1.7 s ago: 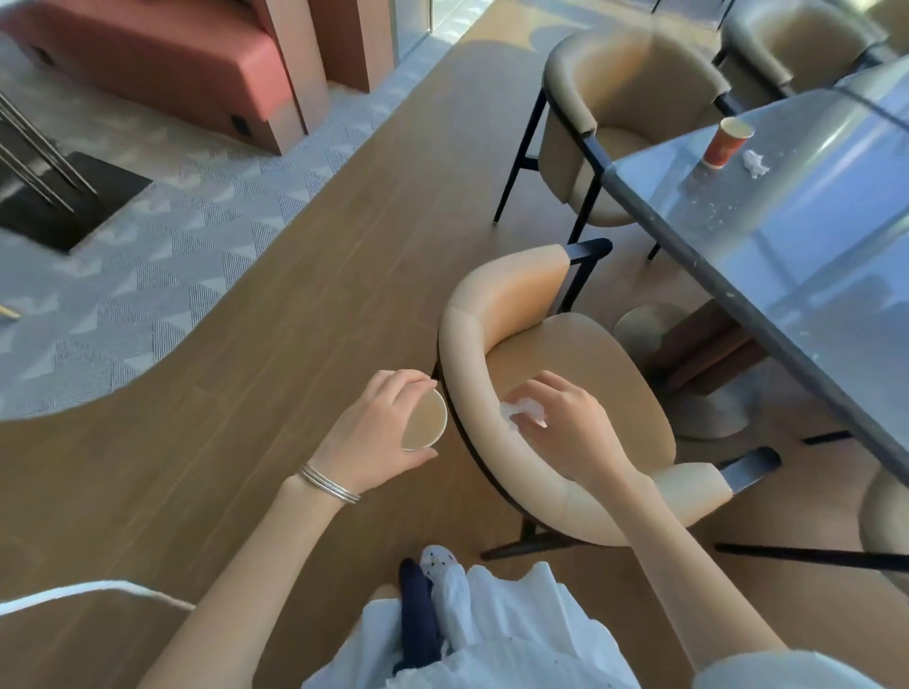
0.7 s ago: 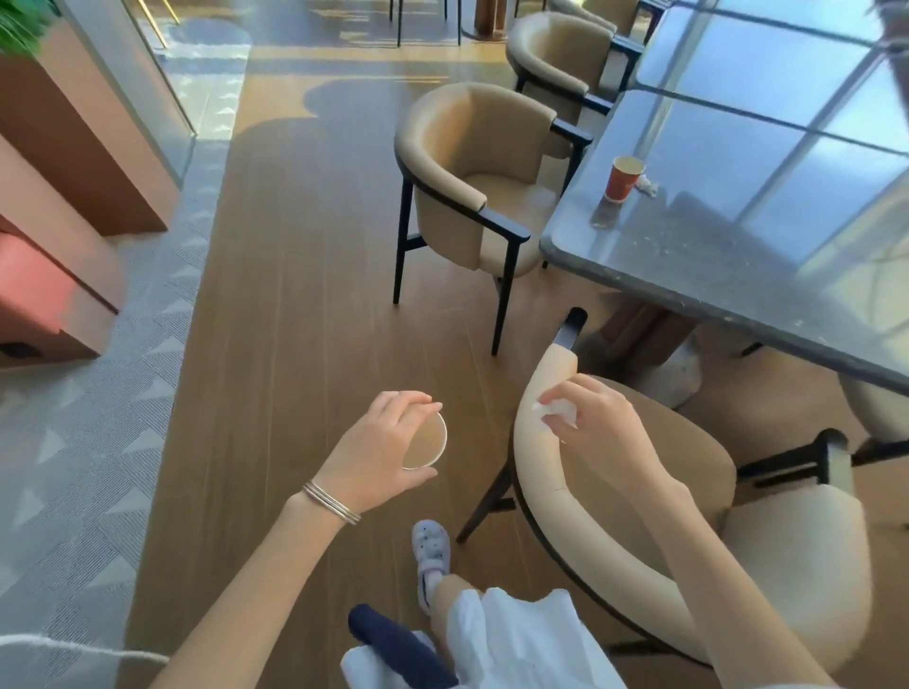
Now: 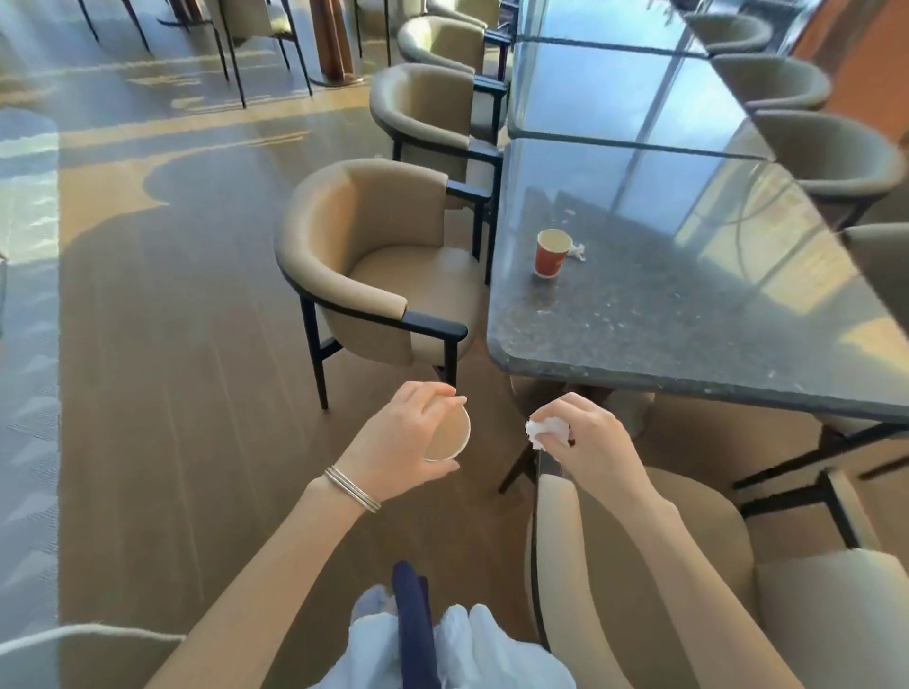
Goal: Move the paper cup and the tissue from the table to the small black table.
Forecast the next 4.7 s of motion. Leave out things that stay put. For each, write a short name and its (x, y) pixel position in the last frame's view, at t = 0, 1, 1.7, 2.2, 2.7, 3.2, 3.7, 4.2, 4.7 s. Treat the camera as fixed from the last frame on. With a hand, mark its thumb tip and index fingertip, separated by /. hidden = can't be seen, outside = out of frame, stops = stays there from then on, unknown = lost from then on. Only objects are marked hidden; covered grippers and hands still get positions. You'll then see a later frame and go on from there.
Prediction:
red paper cup: (447, 430) (510, 232) (568, 222) (539, 232) (534, 236) (534, 252) (508, 224) (398, 217) (192, 229)
crumpled white tissue: (547, 430) (567, 277) (603, 228) (573, 232) (560, 259) (566, 282) (560, 249) (459, 223) (268, 226)
crumpled white tissue: (577, 251) (577, 251) (577, 251) (561, 246) (557, 275) (560, 300) (555, 266) (456, 239) hidden
left hand: (459, 461)/(461, 392) (506, 253)/(529, 213) (568, 237)/(582, 209) (538, 247)/(552, 221) (531, 250)/(548, 225) (531, 262)/(550, 242) (512, 242)/(525, 205) (408, 239)/(412, 190) (204, 249)/(207, 201)
right hand: (539, 430)/(536, 425) (560, 273)/(564, 274) (601, 224)/(601, 224) (572, 233)/(571, 231) (560, 269)/(561, 261) (569, 286)/(565, 282) (564, 251)/(560, 246) (465, 226)/(456, 223) (274, 226)/(264, 225)

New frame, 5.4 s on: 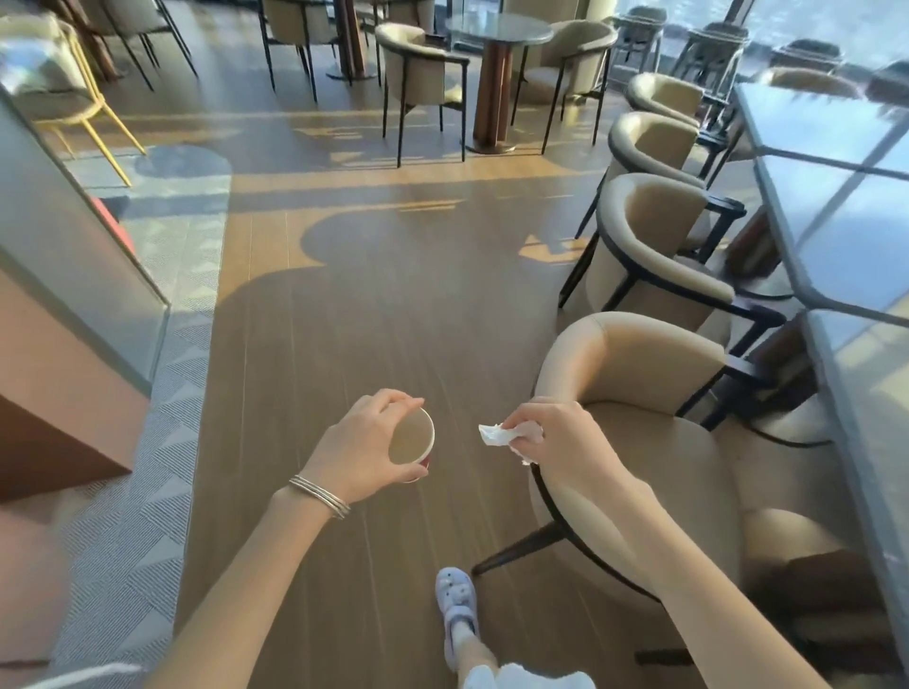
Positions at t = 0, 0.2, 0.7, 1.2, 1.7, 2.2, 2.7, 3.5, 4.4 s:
red paper cup: (412, 438) (402, 344) (369, 197) (298, 78) (269, 77) (245, 65) (180, 33) (106, 17) (13, 11)
crumpled white tissue: (508, 435) (485, 336) (430, 194) (358, 85) (320, 73) (284, 61) (215, 30) (141, 10) outside
red paper cup: hidden hidden (369, 220) (300, 102) (273, 94) (252, 79) (187, 45) hidden hidden
left hand: (431, 466)/(425, 394) (419, 365)/(413, 307) (381, 213)/(377, 170) (307, 95)/(305, 57) (280, 89)/(274, 59) (257, 73)/(244, 51) (192, 40)/(178, 18) (119, 21)/(98, 5) (26, 14)/(4, 1)
right hand: (515, 437)/(503, 428) (493, 340)/(480, 333) (436, 196)/(426, 192) (363, 91)/(356, 85) (325, 78)/(319, 73) (288, 65)/(282, 61) (220, 34)/(213, 30) (145, 15)/(138, 11) (44, 3)/(39, 0)

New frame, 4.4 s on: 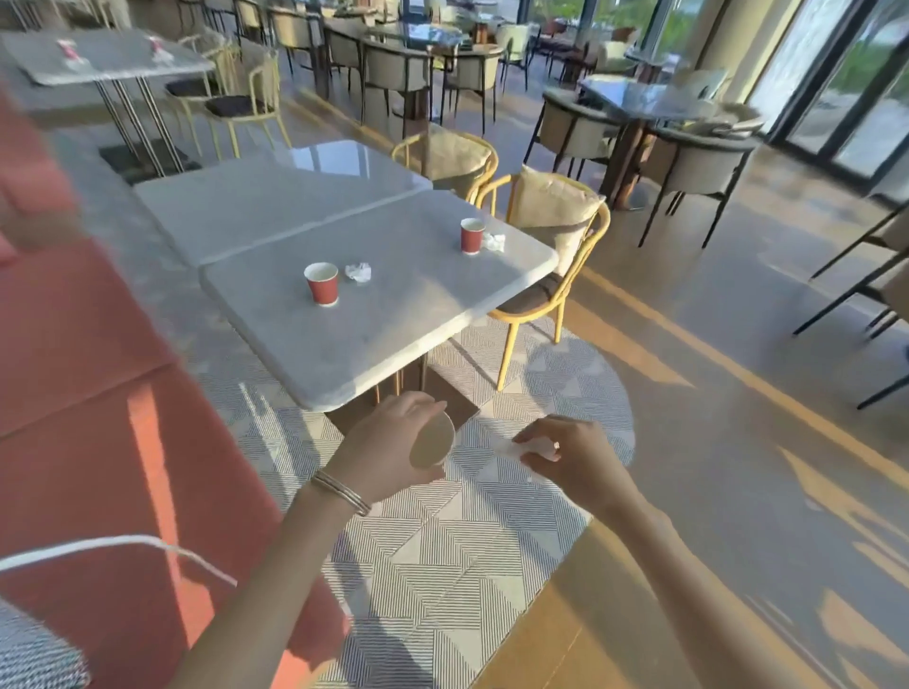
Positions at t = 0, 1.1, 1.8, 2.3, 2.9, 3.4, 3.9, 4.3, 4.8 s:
red paper cup: (433, 440) (328, 235) (324, 255) (327, 270) (395, 238) (472, 188) (474, 213) (468, 230) (465, 202)
crumpled white tissue: (531, 448) (399, 237) (358, 251) (360, 274) (449, 257) (508, 214) (492, 224) (489, 242) (492, 214)
crumpled white tissue: (493, 241) (493, 241) (493, 241) (493, 241) (493, 241) (493, 241) (493, 241) (483, 243) (490, 215)
left hand: (449, 469)/(445, 398) (341, 247)/(326, 219) (333, 263)/(322, 240) (335, 279)/(325, 260) (400, 248)/(399, 226) (482, 197)/(472, 176) (481, 221)/(474, 202) (475, 236)/(467, 220) (474, 211)/(466, 192)
right hand: (521, 456)/(515, 443) (395, 244)/(388, 238) (356, 253)/(350, 252) (362, 281)/(353, 272) (445, 261)/(442, 254) (507, 217)/(502, 211) (495, 228)/(487, 221) (487, 250)/(481, 240) (493, 214)/(484, 211)

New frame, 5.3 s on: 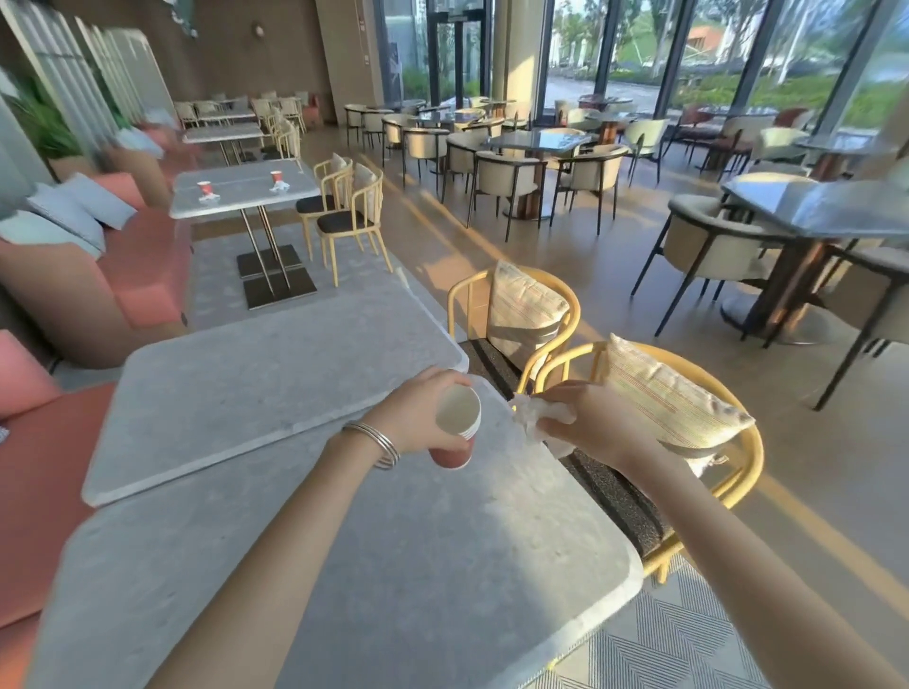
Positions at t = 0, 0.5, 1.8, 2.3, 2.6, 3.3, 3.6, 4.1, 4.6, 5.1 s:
red paper cup: (456, 415) (599, 507) hidden hidden hidden hidden hidden hidden hidden hidden
crumpled white tissue: (541, 418) (714, 569) hidden hidden hidden hidden hidden hidden hidden hidden
red paper cup: (452, 453) (575, 542) hidden hidden hidden hidden hidden hidden hidden hidden
left hand: (466, 443)/(471, 384) (594, 554)/(637, 484) unknown
right hand: (543, 420)/(535, 404) (708, 586)/(715, 557) unknown

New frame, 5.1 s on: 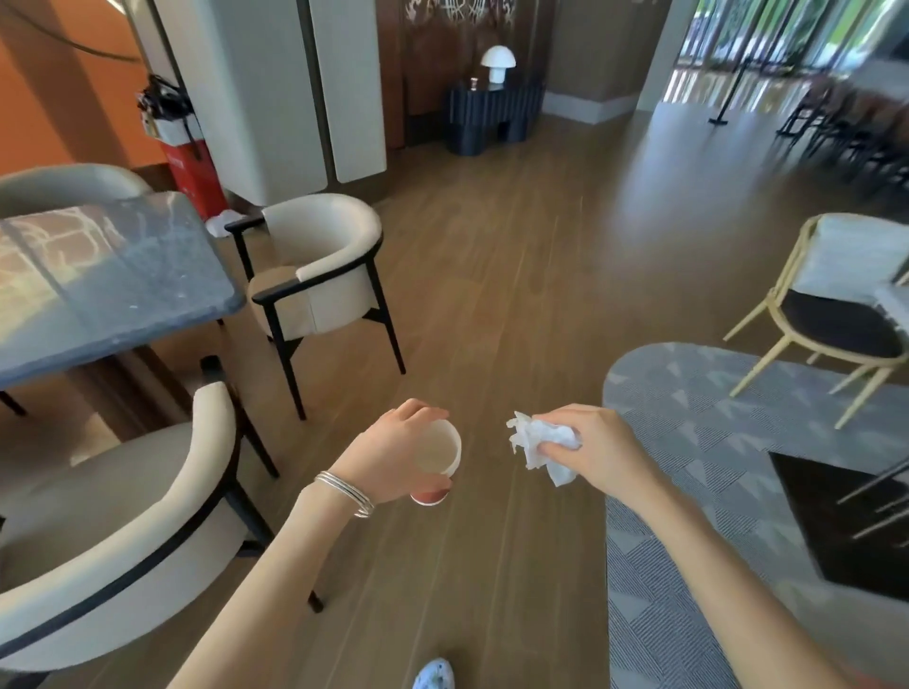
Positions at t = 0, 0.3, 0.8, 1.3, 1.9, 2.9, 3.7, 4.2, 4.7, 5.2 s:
red paper cup: (436, 450) (450, 328) (476, 237) (485, 189) (472, 142) (483, 114) (480, 93) (482, 82) (478, 68) (480, 66)
crumpled white tissue: (544, 445) (534, 327) (535, 221) (531, 178) (505, 134) (509, 111) (500, 90) (499, 80) (494, 68) (494, 67)
red paper cup: (429, 494) (447, 357) (476, 255) (485, 202) (472, 152) (483, 121) (479, 98) (482, 87) (477, 73) (480, 69)
left hand: (452, 475)/(451, 408) (462, 345)/(457, 300) (486, 247)/(480, 221) (493, 197)/(489, 177) (477, 148)/(476, 133) (487, 117)/(485, 109) (483, 95)/(481, 89) (485, 84)/(483, 79) (480, 70)/(479, 65) (483, 67)/(481, 63)
right hand: (542, 450)/(525, 430) (533, 332)/(521, 314) (534, 230)/(527, 214) (530, 183)/(524, 172) (504, 139)/(500, 131) (508, 113)/(505, 109) (500, 91)/(497, 90) (499, 81)/(496, 80) (494, 69)/(492, 68) (494, 67)/(493, 67)

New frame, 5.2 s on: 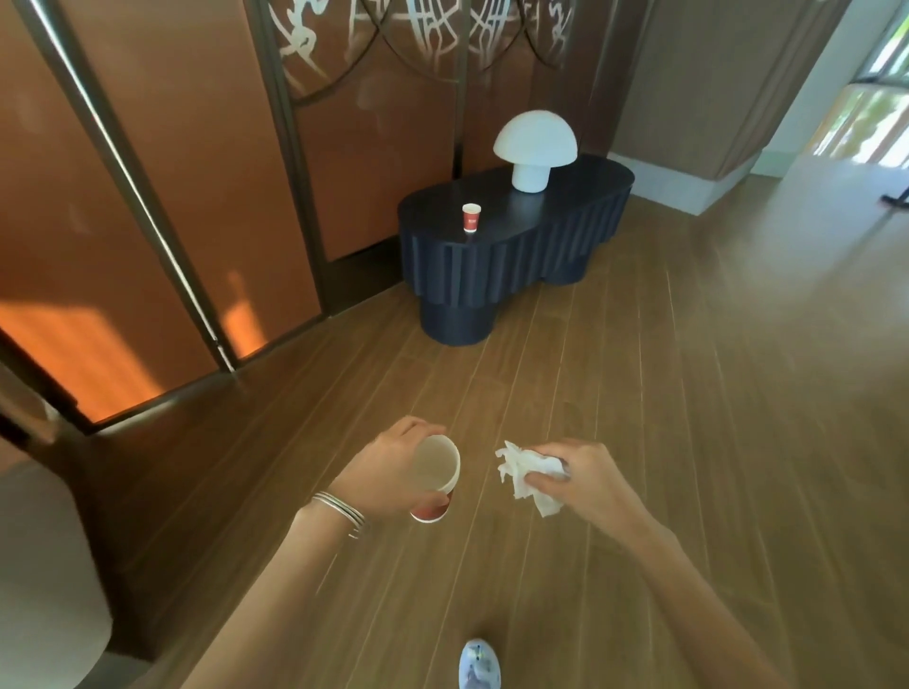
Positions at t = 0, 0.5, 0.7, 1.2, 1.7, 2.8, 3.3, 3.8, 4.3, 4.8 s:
red paper cup: (435, 466) (471, 310) (468, 270) (465, 205) (475, 168) (468, 182) (473, 189) (473, 206) stops
crumpled white tissue: (530, 475) (532, 307) (521, 266) (504, 204) (506, 171) (488, 205) (489, 216) (488, 221) (486, 209) (486, 209)
red paper cup: (430, 510) (469, 335) (466, 290) (463, 218) (476, 178) hidden hidden hidden hidden hidden
left hand: (450, 494)/(448, 426) (482, 324)/(476, 288) (478, 282)/(473, 252) (474, 214)/(470, 193) (482, 173)/(477, 159) (474, 187)/(469, 175) (478, 194)/(473, 181) (478, 212)/(474, 199) (470, 174)/(463, 167) (466, 156)/(459, 145)
right hand: (533, 480)/(526, 474) (533, 313)/(526, 307) (522, 275)/(514, 270) (504, 210)/(501, 205) (507, 176)/(503, 173) (489, 207)/(488, 203) (488, 219)/(487, 215) (488, 221)/(489, 217) (486, 174)/(489, 166) (479, 162)/(475, 146)

